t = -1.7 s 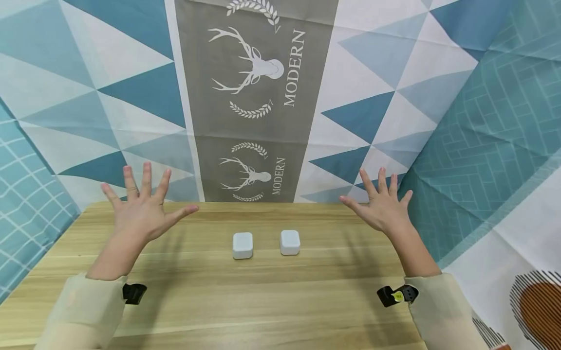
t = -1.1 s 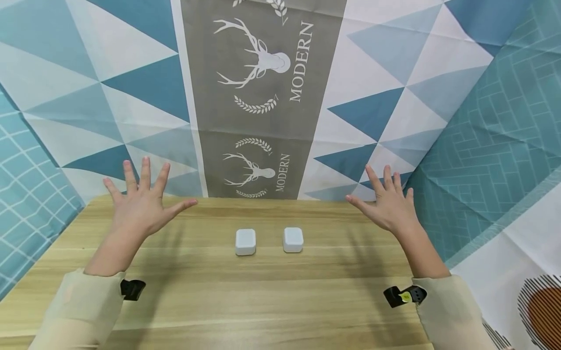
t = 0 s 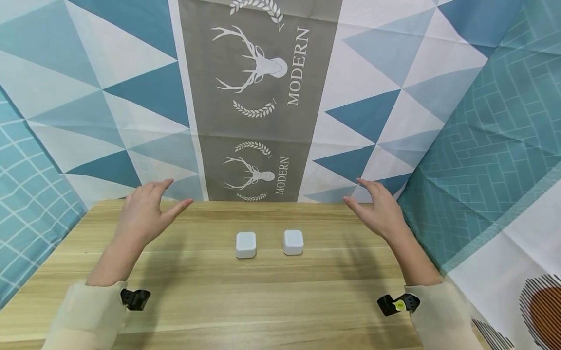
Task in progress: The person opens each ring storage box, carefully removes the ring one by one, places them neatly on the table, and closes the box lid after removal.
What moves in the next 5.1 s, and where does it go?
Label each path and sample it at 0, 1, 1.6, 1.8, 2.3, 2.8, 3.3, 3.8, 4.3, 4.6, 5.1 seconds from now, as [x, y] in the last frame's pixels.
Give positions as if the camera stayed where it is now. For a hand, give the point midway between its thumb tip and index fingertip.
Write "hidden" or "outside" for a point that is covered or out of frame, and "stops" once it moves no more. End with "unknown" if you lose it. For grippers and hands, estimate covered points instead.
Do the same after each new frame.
left hand: [173, 191] [182, 205] [184, 212] [188, 214] [191, 219] [194, 225] [203, 230] [210, 235] [216, 239] [219, 241] [226, 246]
right hand: [347, 189] [334, 202] [323, 208] [319, 209] [309, 212] [298, 219] [287, 225] [279, 232] [271, 236] [263, 240] [257, 241]

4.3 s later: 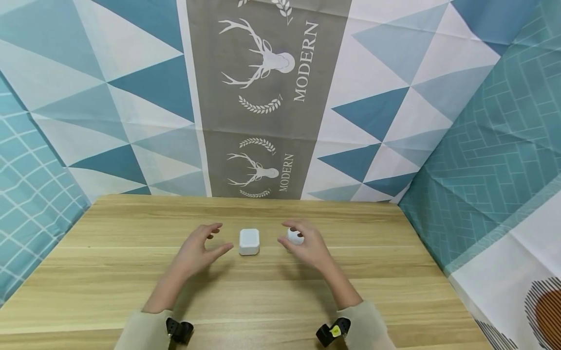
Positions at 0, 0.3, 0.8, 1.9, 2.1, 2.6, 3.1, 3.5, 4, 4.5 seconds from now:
left hand: [220, 236] [223, 238] [229, 243] [235, 247] [236, 247] [237, 247] stops
right hand: [275, 234] [267, 237] [261, 239] [249, 241] [248, 242] [247, 242] stops

